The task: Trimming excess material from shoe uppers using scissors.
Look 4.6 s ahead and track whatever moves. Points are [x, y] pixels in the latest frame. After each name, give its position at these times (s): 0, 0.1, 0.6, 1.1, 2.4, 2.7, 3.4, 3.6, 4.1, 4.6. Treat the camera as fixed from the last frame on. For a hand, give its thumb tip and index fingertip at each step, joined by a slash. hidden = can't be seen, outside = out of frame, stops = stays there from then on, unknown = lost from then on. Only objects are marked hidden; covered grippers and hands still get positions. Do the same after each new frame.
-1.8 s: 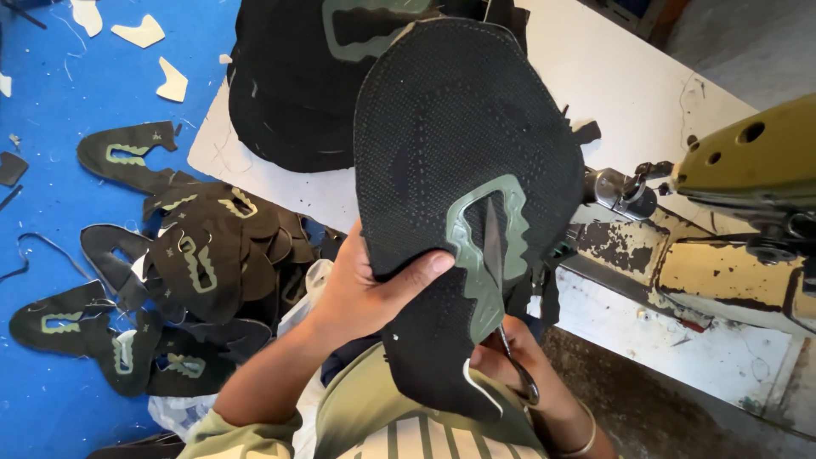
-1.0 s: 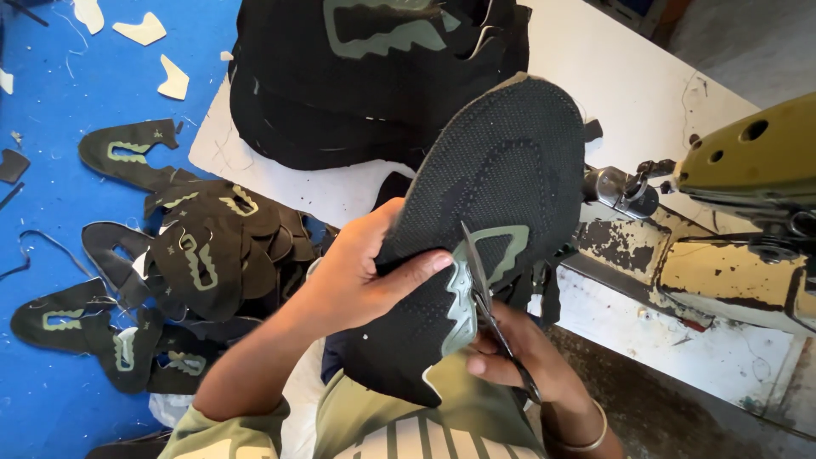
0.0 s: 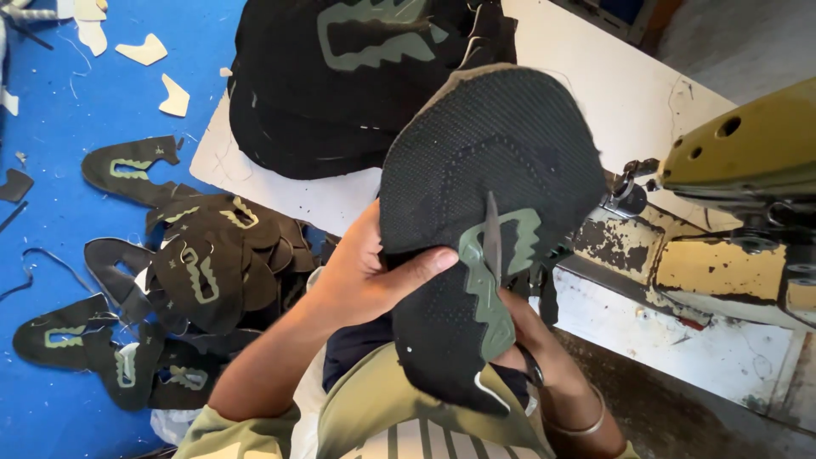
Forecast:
metal scissors: [498, 280] [497, 280] [491, 284] [498, 274] [493, 257] [465, 277] [482, 257] [478, 272] [476, 266] [481, 249]
black shoe upper with green trim: [478, 223] [476, 223] [476, 244] [471, 226] [466, 244] [447, 243] [479, 232] [484, 234] [472, 240] [457, 235]
left hand: [447, 261]/[449, 207] [444, 259]/[445, 200] [444, 251]/[444, 197] [420, 246]/[422, 166] [422, 283]/[423, 214] [411, 265]/[413, 197] [448, 291]/[452, 241] [443, 282]/[446, 211] [438, 278]/[443, 234] [446, 273]/[446, 242]
right hand: [491, 348]/[461, 279] [487, 348]/[464, 292] [484, 353]/[455, 285] [512, 346]/[474, 285] [474, 338]/[472, 314] [480, 353]/[477, 325] [526, 385]/[524, 366] [526, 382]/[525, 364] [533, 411]/[531, 392] [534, 427]/[532, 406]

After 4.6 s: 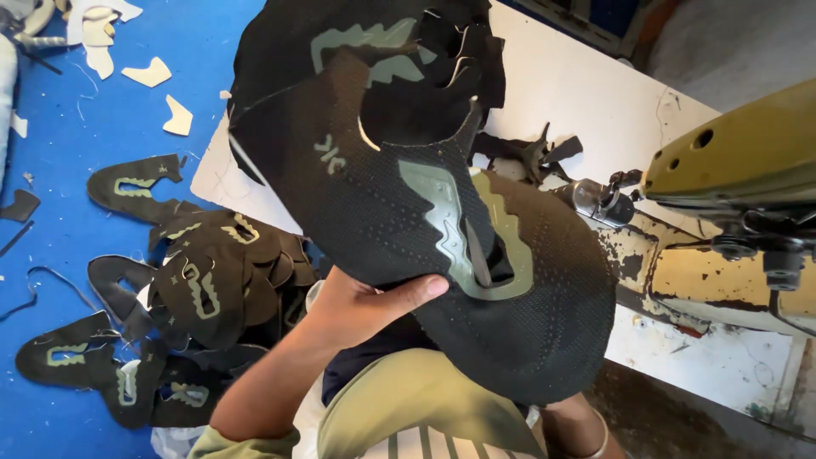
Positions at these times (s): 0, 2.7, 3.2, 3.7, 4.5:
metal scissors: [479, 261] hidden hidden hidden [497, 265]
black shoe upper with green trim: [446, 249] [466, 278] [438, 261] [447, 274] [449, 275]
left hand: [436, 286]/[436, 256] [449, 266]/[449, 241] [416, 242]/[419, 233] [432, 251]/[434, 241] [435, 253]/[438, 246]

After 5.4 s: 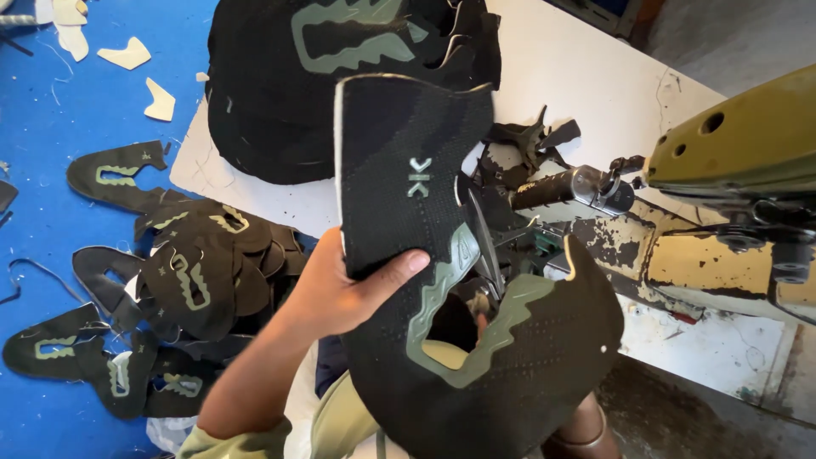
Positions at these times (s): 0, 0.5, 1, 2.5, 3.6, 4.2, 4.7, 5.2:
metal scissors: [488, 261] [491, 253] [469, 325] [548, 281] [461, 320] [476, 287] [486, 265] [464, 254]
black shoe upper with green trim: [440, 280] [434, 284] [277, 341] [408, 311] [408, 311] hidden hidden hidden
black shoe upper with green trim: [331, 51] [331, 51] [331, 51] [400, 55] [388, 153] [434, 287] [398, 189] [349, 181]
left hand: [417, 263]/[419, 249] [421, 261]/[427, 239] [148, 328]/[132, 283] [221, 83]/[266, 8] [359, 195]/[363, 163] [354, 245]/[361, 206] [373, 239]/[376, 198] [397, 250]/[384, 221]
right hand: [513, 452]/[496, 411] [500, 379]/[496, 367] [454, 340]/[466, 341] [538, 350]/[501, 324] [519, 383]/[452, 353] [479, 327]/[473, 329] [471, 344]/[461, 306] [458, 356]/[442, 309]

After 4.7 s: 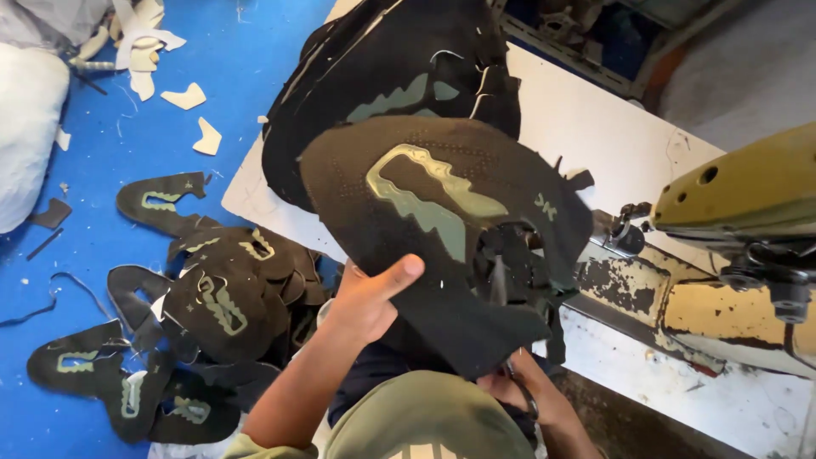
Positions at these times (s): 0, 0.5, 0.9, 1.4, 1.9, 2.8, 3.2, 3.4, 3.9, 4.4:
metal scissors: [502, 300] [484, 285] [478, 281] [478, 275] [472, 281] [471, 282] [472, 277] [475, 276] [482, 280] [484, 295]
black shoe upper with green trim: [433, 217] [394, 207] [381, 205] [369, 214] [388, 223] [368, 217] [356, 227] [364, 228] [362, 237] [392, 222]
left hand: [408, 260]/[411, 226] [430, 270]/[419, 244] [412, 270]/[406, 242] [422, 275]/[418, 252] [415, 271]/[412, 247] [418, 276]/[410, 255] [422, 287]/[422, 269] [424, 289]/[423, 275] [430, 296]/[430, 275] [407, 280]/[408, 260]
right hand: [486, 376]/[477, 338] [474, 383]/[460, 337] [476, 377]/[463, 344] [473, 394]/[458, 336] [469, 396]/[457, 341] [470, 398]/[453, 334] [452, 385]/[446, 357] [459, 396]/[447, 362] [468, 402]/[453, 376] [479, 388]/[476, 338]

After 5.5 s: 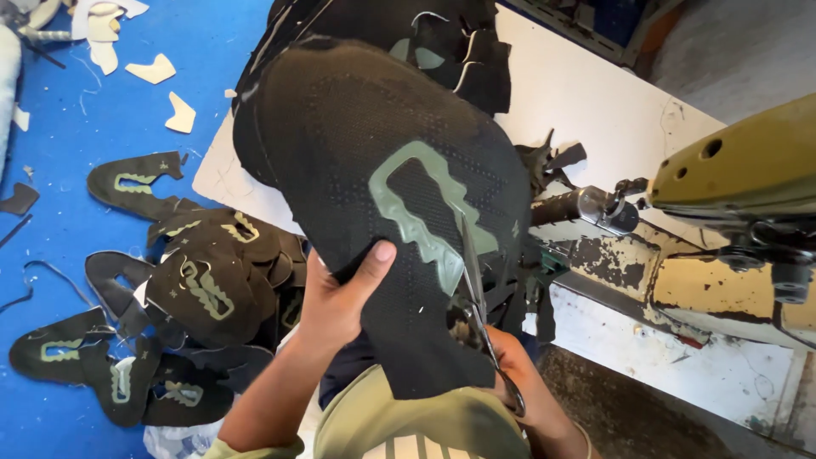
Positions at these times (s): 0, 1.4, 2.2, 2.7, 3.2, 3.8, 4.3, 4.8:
metal scissors: [479, 312] [478, 323] [483, 325] [492, 318] [479, 327] [482, 298] [476, 265] [478, 277]
black shoe upper with green trim: [402, 198] [439, 214] [466, 224] [450, 230] [451, 248] [446, 238] [454, 221] [455, 243]
left hand: [387, 250]/[387, 230] [407, 262]/[411, 229] [424, 282]/[431, 230] [433, 286]/[432, 247] [425, 274]/[429, 235] [424, 259]/[426, 229] [428, 254]/[423, 206] [434, 260]/[439, 217]
right hand: [465, 376]/[448, 343] [457, 382]/[469, 386] [474, 382]/[479, 368] [466, 371]/[471, 371] [463, 375]/[468, 362] [471, 355]/[453, 334] [477, 340]/[455, 292] [474, 336]/[457, 293]

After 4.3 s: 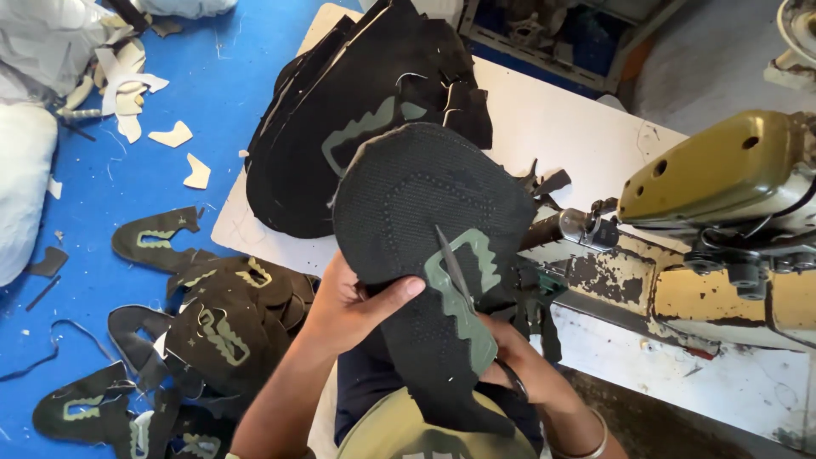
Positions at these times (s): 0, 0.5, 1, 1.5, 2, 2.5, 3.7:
metal scissors: [467, 296] [470, 307] [466, 293] [470, 264] [475, 274] [444, 296] [465, 283]
black shoe upper with green trim: [436, 255] [439, 276] [441, 277] [446, 287] [460, 301] [434, 279] [429, 259]
left hand: [414, 287]/[408, 244] [421, 292]/[423, 253] [401, 287]/[396, 220] [421, 311]/[414, 293] [411, 319]/[410, 267] [374, 293]/[369, 237] [423, 314]/[423, 272]
right hand: [472, 367]/[450, 323] [470, 365]/[452, 324] [487, 351]/[462, 303] [476, 393]/[462, 357] [469, 414]/[461, 398] [458, 371]/[455, 351] [539, 399]/[532, 383]

